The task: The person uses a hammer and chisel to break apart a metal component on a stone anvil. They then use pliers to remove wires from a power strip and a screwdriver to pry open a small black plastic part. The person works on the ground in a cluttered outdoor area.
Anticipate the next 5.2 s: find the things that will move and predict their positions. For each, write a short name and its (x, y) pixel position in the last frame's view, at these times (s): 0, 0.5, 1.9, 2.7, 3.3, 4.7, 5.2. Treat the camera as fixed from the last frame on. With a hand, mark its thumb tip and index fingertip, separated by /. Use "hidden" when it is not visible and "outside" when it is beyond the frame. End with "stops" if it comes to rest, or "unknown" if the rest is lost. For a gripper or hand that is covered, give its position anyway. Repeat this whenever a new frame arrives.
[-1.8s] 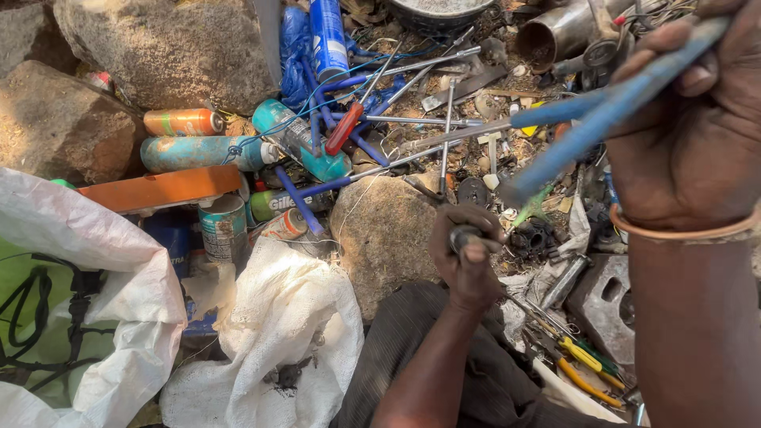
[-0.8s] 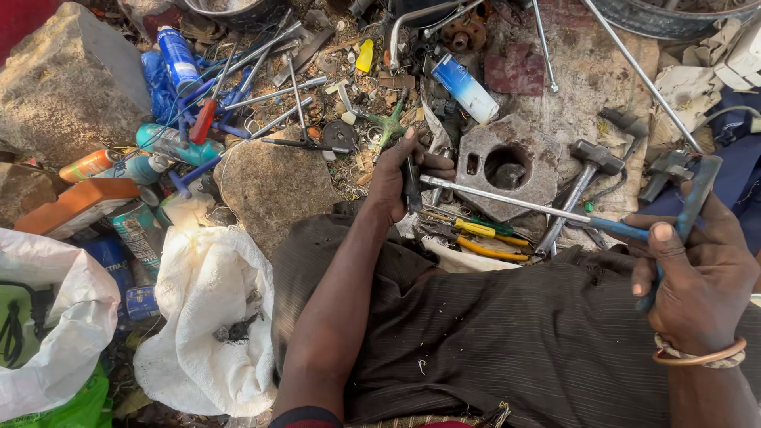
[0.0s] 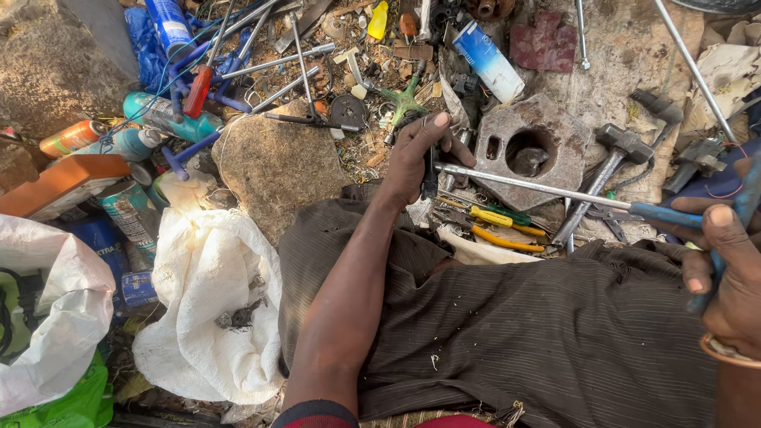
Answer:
blue T-handle socket wrench: (601, 201) (581, 188) (585, 148) (574, 116) (568, 125) (539, 208) (528, 223)
small black and metal component: (429, 166) (421, 145) (436, 201) (442, 193) (444, 192) (491, 179) (446, 158)
left hand: (441, 118)/(444, 144) (437, 118)/(439, 134) (424, 151)/(436, 178) (427, 139)/(447, 168) (429, 138)/(447, 169) (514, 176)/(492, 162) (417, 120)/(446, 132)
right hand: (722, 215)/(737, 175) (681, 175)/(668, 190) (644, 115)/(671, 104) (602, 102)/(633, 60) (602, 99)/(635, 59) (503, 184)/(482, 181) (429, 227)/(439, 183)

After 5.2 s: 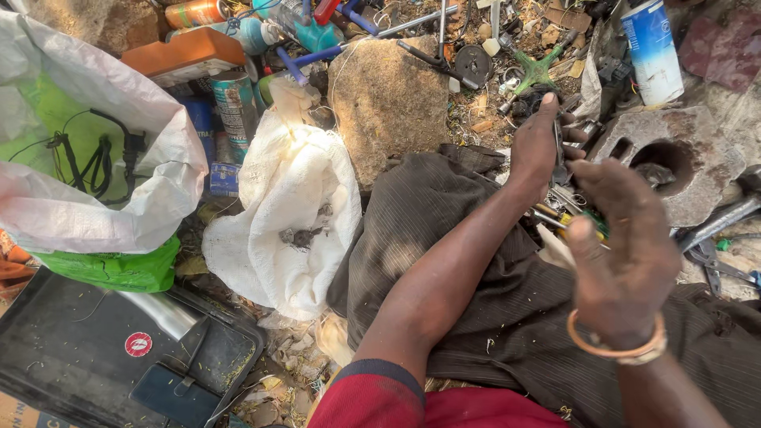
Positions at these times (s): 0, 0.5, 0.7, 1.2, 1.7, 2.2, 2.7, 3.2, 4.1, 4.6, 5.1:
blue T-handle socket wrench: (619, 245) (595, 251) (584, 248) (649, 217) (721, 222) (726, 217) (697, 214) (672, 220) outside outside outside
small black and metal component: (559, 149) (543, 151) (528, 152) (523, 151) (529, 172) (526, 168) (526, 163) (511, 172) (545, 207) (558, 203) (559, 200)
left hand: (546, 98)/(570, 121) (534, 103)/(557, 125) (523, 107)/(548, 131) (518, 103)/(539, 130) (550, 124)/(551, 147) (544, 121)/(546, 143) (547, 116)/(546, 137) (524, 123)/(523, 151) (564, 154)/(568, 181) (576, 147)/(587, 175) (575, 145)/(586, 172)
right hand: (569, 216)/(597, 173) (648, 258)/(694, 270) (631, 246)/(675, 255) (733, 225)/(753, 220) outside outside outside outside outside outside outside

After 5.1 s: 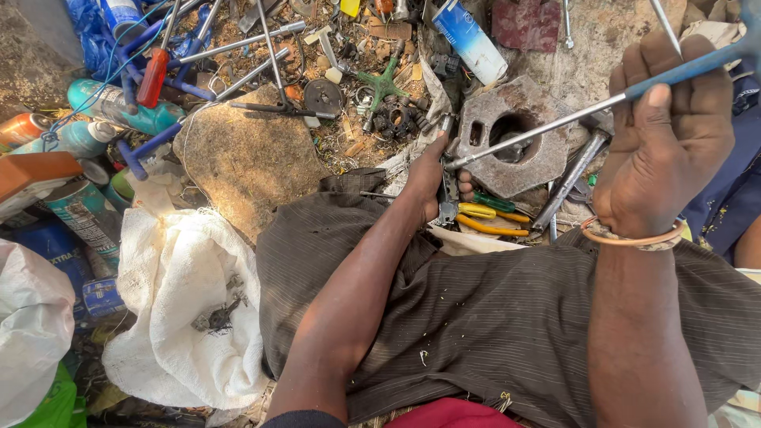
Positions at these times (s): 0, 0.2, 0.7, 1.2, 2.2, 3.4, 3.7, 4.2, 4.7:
blue T-handle socket wrench: (589, 112) (590, 116) (593, 124) (621, 127) (584, 131) (547, 171) (607, 163) (455, 173) (409, 173)
small black and metal component: (448, 188) (447, 187) (443, 185) (444, 179) (195, 314) (442, 168) (442, 159) (394, 149) (397, 146)
left hand: (441, 136)/(460, 155) (439, 132)/(456, 156) (432, 129)/(449, 153) (447, 126)/(456, 150) (223, 291)/(199, 287) (447, 131)/(462, 123) (454, 128)/(465, 116) (372, 103)/(393, 104) (381, 97)/(404, 105)
right hand: (649, 94)/(679, 57) (656, 95)/(688, 63) (659, 93)/(678, 76) (702, 119)/(712, 99) (637, 132)/(636, 119) (624, 177)/(598, 174) (707, 179)/(674, 169) (509, 181)/(494, 178) (404, 230)/(397, 227)

